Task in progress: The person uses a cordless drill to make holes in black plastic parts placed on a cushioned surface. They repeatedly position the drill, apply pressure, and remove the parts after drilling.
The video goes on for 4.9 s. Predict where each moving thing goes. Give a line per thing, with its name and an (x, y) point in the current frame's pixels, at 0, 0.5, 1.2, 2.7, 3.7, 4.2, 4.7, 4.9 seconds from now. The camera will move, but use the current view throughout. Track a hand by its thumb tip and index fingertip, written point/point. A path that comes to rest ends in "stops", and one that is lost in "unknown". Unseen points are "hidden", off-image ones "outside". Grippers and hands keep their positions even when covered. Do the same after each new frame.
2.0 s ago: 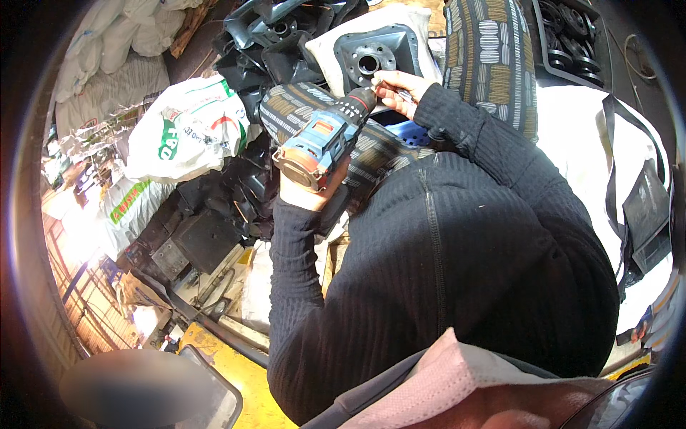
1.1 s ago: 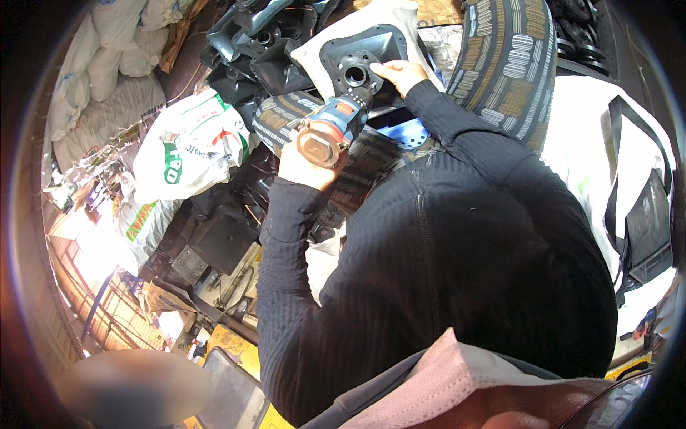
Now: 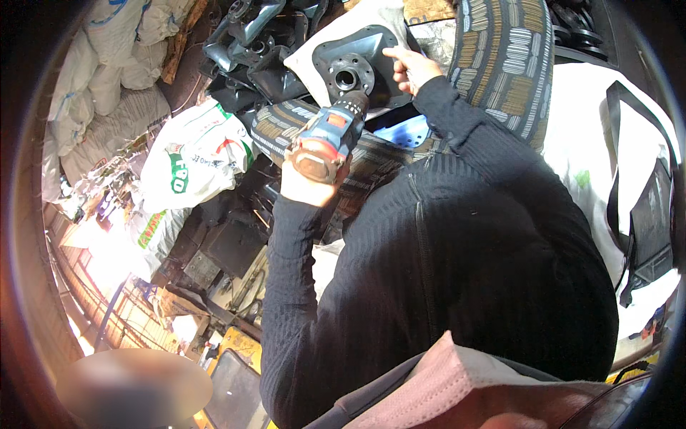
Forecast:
blue cordless drill: (327, 137) (337, 151) (312, 158) (313, 126) (370, 194) stops
black plastic horn with flange: (355, 66) (355, 66) (355, 66) (356, 60) (269, 118) (249, 101) hidden hidden
left hand: (342, 163)/(322, 132) (356, 178)/(343, 155) (332, 182)/(324, 166) (322, 131)/(317, 94) (274, 171)/(286, 153) (254, 134)/(258, 130) (396, 196)/(387, 201) (385, 197)/(386, 195)
right hand: (393, 52)/(381, 59) (392, 55)/(363, 63) (371, 80)/(364, 76) (365, 85)/(367, 86) (304, 71)/(323, 68) (398, 43)/(394, 43) (410, 37)/(406, 41) (405, 26)/(402, 32)

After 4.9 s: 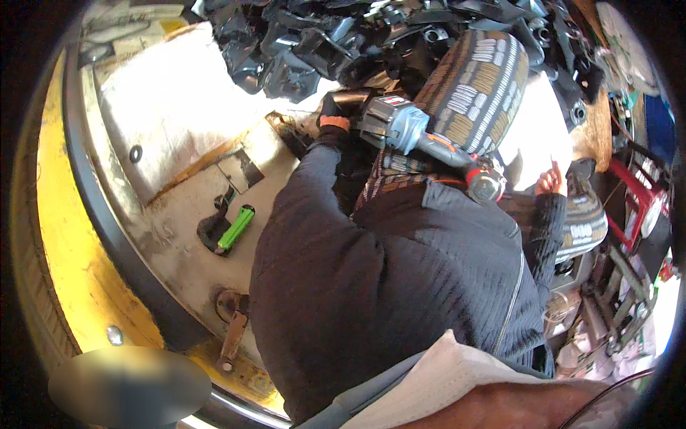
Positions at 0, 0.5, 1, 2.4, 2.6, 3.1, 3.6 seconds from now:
blue cordless drill: (434, 145) (434, 145) (434, 145) (484, 99) (526, 118) (525, 111) (526, 109)
black plastic horn: (348, 104) outside (522, 127) (600, 181) stops
left hand: (345, 125)/(343, 124) outside (506, 89)/(502, 76) (492, 135)/(515, 126) (529, 159)/(554, 146) (534, 160)/(545, 138) (536, 156)/(544, 139)
right hand: (557, 164)/(553, 161) (625, 234)/(627, 216) (540, 242)/(541, 248) (576, 164)/(568, 147) (569, 155)/(560, 132) (564, 155)/(557, 133) (554, 150)/(548, 135)

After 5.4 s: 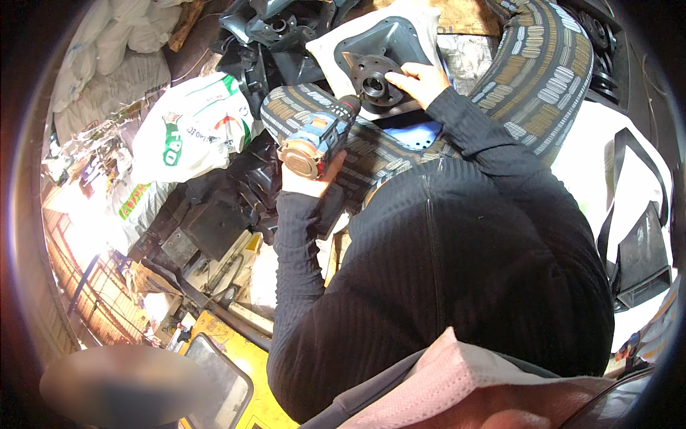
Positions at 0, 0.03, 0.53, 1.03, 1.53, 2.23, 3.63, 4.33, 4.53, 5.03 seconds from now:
blue cordless drill: (317, 137) (316, 137) (313, 133) (327, 120) (336, 122) (341, 146) (298, 102) (311, 100) (310, 105) (317, 112)
round black flange with holes: (376, 83) (376, 83) (378, 80) (377, 68) (377, 70) (374, 63) (377, 66) (376, 73) (375, 76) (374, 59)
handful of small screws: hidden hidden hidden hidden hidden (420, 90) hidden hidden hidden (432, 68)
left hand: (341, 158)/(320, 132) (341, 157)/(320, 132) (335, 153)/(318, 129) (335, 149)/(320, 120) (348, 141)/(324, 118) (367, 169)/(359, 140) (315, 122)/(299, 95) (319, 119)/(313, 88) (323, 124)/(316, 94) (341, 136)/(333, 108)
right hand: (388, 78)/(404, 87) (386, 77)/(402, 86) (390, 76)/(406, 83) (381, 57)/(397, 60) (380, 56)/(399, 62) (415, 54)/(382, 68) (396, 55)/(401, 58) (391, 68)/(394, 67) (391, 69)/(393, 67) (428, 38)/(400, 43)

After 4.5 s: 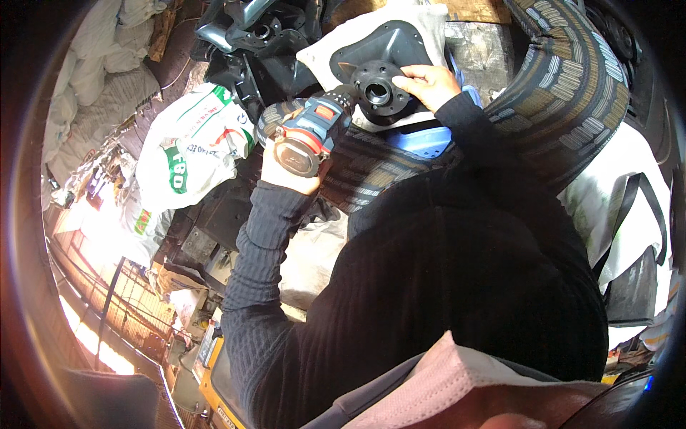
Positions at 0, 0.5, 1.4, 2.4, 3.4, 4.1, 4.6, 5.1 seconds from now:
blue cordless drill: (312, 132) (322, 161) (331, 188) (321, 190) (321, 125) (333, 120) (324, 144) (342, 196)
handful of small screws: hidden (441, 84) (419, 107) (415, 110) hidden hidden (439, 77) (425, 112)
left hand: (328, 152)/(317, 118) (349, 180)/(338, 155) (359, 212)/(344, 183) (346, 206)/(336, 197) (341, 142)/(331, 115) (345, 137)/(339, 98) (351, 163)/(346, 136) (369, 207)/(361, 194)
right hand: (395, 81)/(398, 74) (437, 52)/(404, 56) (407, 76)/(378, 75) (396, 83)/(380, 84) (396, 72)/(402, 66) (395, 86)/(400, 80) (429, 58)/(418, 44) (418, 86)/(387, 78)

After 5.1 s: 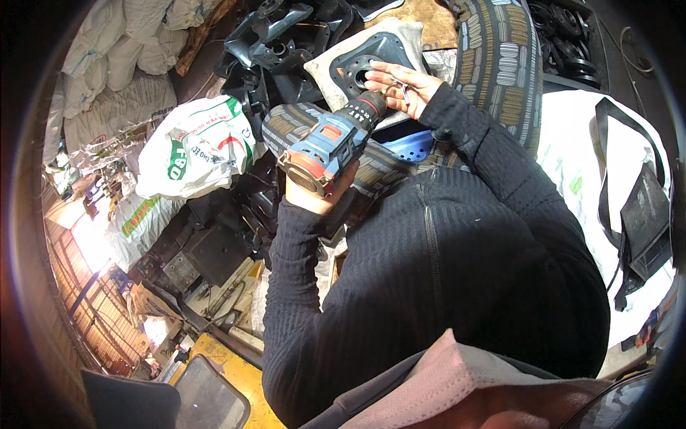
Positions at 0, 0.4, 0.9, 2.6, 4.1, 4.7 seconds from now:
blue cordless drill: (329, 146) (340, 150) (330, 152) (347, 125) (371, 193) (371, 193)
round black flange with holes: (362, 75) (362, 75) (362, 75) (364, 89) hidden hidden
left hand: (354, 161)/(347, 144) (354, 165)/(349, 140) (342, 169)/(336, 148) (334, 100)/(346, 93) (286, 133)/(291, 127) (393, 213)/(387, 218)
right hand: (398, 68)/(374, 67) (388, 72)/(367, 77) (391, 71)/(377, 71) (368, 76)/(389, 90) (452, 55)/(428, 50) (438, 41)/(422, 41)

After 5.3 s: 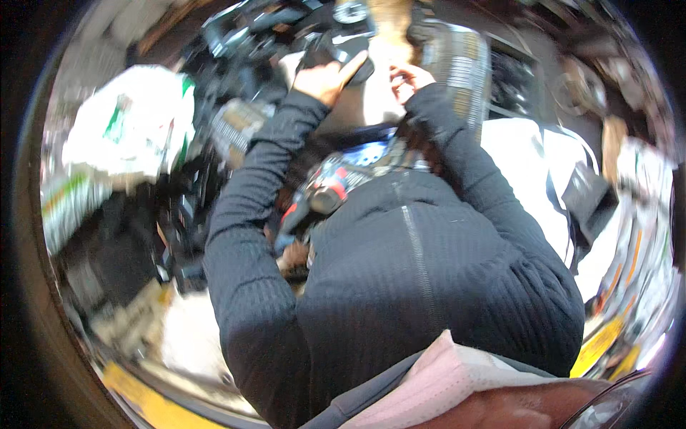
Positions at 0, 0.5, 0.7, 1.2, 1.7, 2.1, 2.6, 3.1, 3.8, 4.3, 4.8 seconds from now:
blue cordless drill: (316, 198) (316, 198) (316, 198) (321, 182) (321, 185) (319, 179) (288, 153) (289, 156) (279, 150) (269, 115) (266, 90)
round black flange with holes: hidden hidden hidden (343, 75) (335, 86) (334, 89) hidden hidden hidden hidden hidden
black plastic horn: (338, 56) (353, 85) (345, 84) (345, 84) (345, 84) (345, 84) (345, 84) (345, 84) (345, 84) (348, 81) (354, 76)
round black flange with holes: hidden hidden hidden (343, 75) (335, 86) (334, 89) (338, 82) (338, 82) (338, 82) (335, 88) (337, 82)
left hand: (328, 83)/(356, 61) (336, 115)/(338, 93) (302, 122)/(297, 101) (312, 207)/(306, 161) (320, 191)/(312, 152) (321, 188)/(313, 151) (317, 170)/(307, 146) (315, 170)/(308, 147) (301, 162)/(296, 139) (287, 135)/(267, 105) (277, 109)/(279, 78)
right hand: (395, 66)/(386, 63) (479, 76)/(488, 81) (476, 90)/(488, 95) (354, 68)/(356, 62) (343, 80)/(352, 85) (350, 86)/(358, 92) (356, 91)/(338, 85) (348, 93)/(331, 89) (356, 89)/(342, 93) (338, 85)/(348, 97) (340, 80)/(348, 94)

